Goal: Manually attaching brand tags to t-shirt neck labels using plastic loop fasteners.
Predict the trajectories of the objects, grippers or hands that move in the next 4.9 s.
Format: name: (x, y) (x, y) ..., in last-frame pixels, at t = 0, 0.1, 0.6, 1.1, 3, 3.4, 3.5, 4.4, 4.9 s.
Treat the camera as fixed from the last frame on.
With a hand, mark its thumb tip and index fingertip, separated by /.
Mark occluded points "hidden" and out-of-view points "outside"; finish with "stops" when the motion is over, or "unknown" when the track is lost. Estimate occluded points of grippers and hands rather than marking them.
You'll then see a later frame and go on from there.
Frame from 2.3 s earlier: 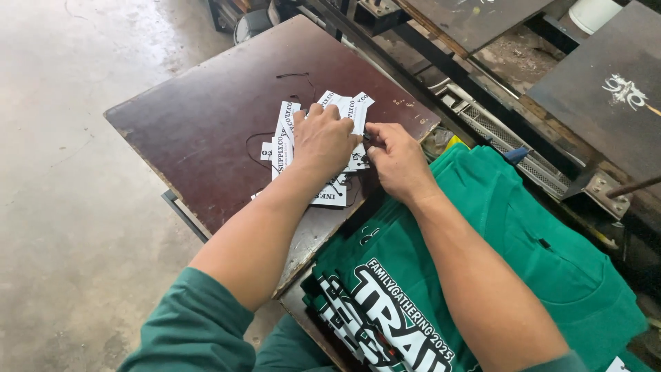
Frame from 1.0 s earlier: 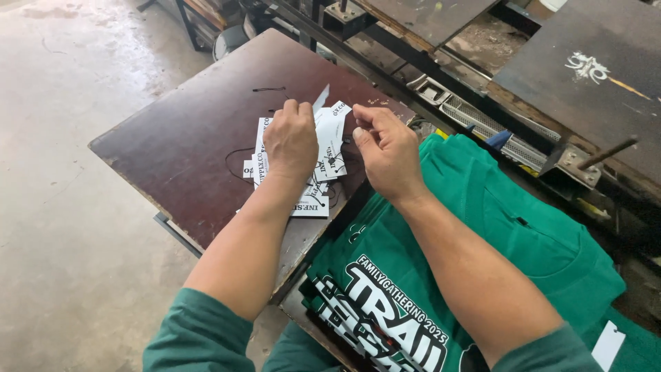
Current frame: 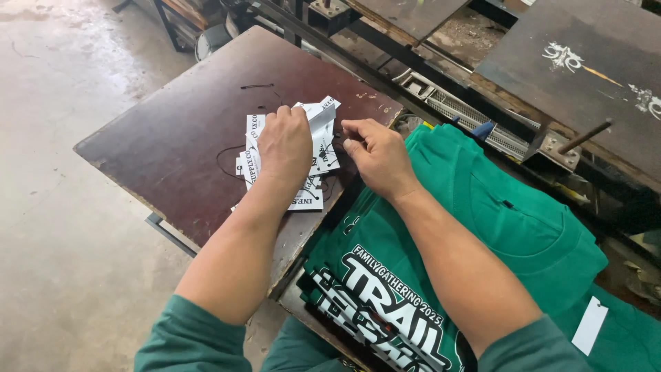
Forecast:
white brand tag with black loop fastener: (318, 116) (322, 116) (327, 125) (327, 147) hidden (545, 101) (561, 131) (502, 185) (502, 157)
left hand: (293, 129)/(296, 126) (294, 129)/(297, 128) (300, 134)/(303, 134) (291, 122)/(298, 121) (396, 90)/(404, 86) (492, 117)/(509, 100) (513, 126)/(529, 118) (451, 199)/(445, 190) (550, 199)/(552, 185)
right hand: (347, 139)/(339, 127) (347, 139)/(339, 127) (349, 139)/(351, 104) (347, 144)/(340, 133) unknown

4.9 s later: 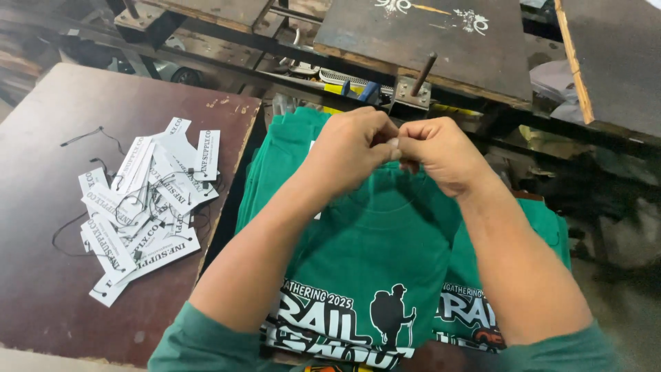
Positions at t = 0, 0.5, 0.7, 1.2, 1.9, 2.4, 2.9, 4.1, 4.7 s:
left hand: (397, 152)/(394, 139) (368, 137)/(366, 138) (359, 118)/(354, 118) (359, 138)/(357, 138) (369, 142)/(369, 138) (365, 145)/(366, 143) (360, 139)/(358, 142) (366, 149)/(363, 149) (367, 145)/(364, 144)
right hand: (387, 148)/(394, 159) (389, 136)/(388, 143) (383, 157)/(381, 149) (376, 162)/(377, 162) (369, 141)/(368, 149) (375, 151)/(374, 160) (374, 166)/(374, 162) (379, 164)/(382, 156) (383, 164)/(385, 163)

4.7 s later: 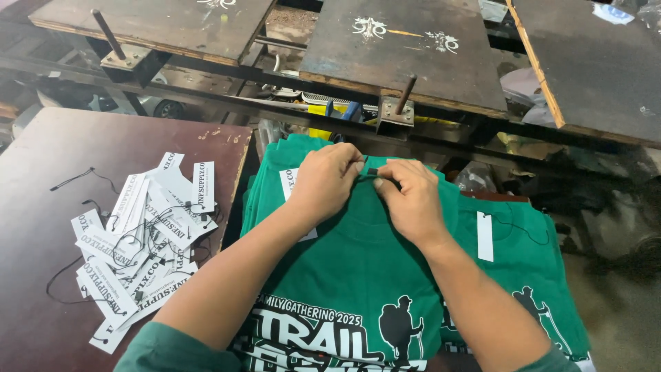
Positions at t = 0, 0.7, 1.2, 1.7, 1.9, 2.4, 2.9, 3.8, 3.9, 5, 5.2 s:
right hand: (377, 181)/(379, 180) (374, 169)/(371, 166) (373, 164)/(371, 172) (373, 163)/(372, 171) (373, 164)/(371, 171) (375, 182)/(375, 180) (379, 180)/(376, 180) (379, 179)/(376, 179) stops

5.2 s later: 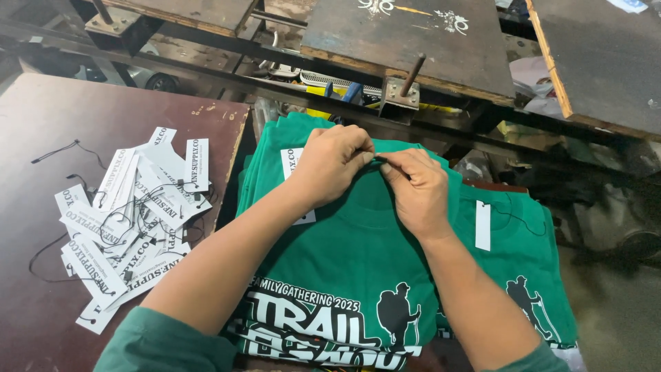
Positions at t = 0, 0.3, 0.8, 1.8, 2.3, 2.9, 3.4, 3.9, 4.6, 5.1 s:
right hand: (381, 162)/(377, 158) (379, 163)/(374, 159) (383, 161)/(378, 159) (384, 160)/(380, 161) (385, 160)/(381, 161) (385, 161)/(381, 161) (384, 160)/(380, 160) (382, 160)/(377, 159) (382, 165)/(378, 163) (386, 158)/(381, 145)

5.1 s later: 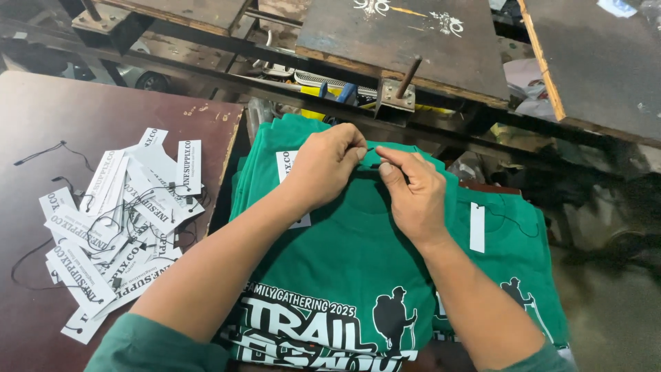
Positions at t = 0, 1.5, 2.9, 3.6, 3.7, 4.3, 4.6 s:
left hand: (361, 150)/(360, 151) (360, 148)/(355, 151) (366, 158)/(360, 158) (367, 163)/(361, 162) (367, 165)/(361, 164) stops
right hand: (382, 162)/(378, 148) (369, 174)/(372, 164) (381, 169)/(379, 170) stops

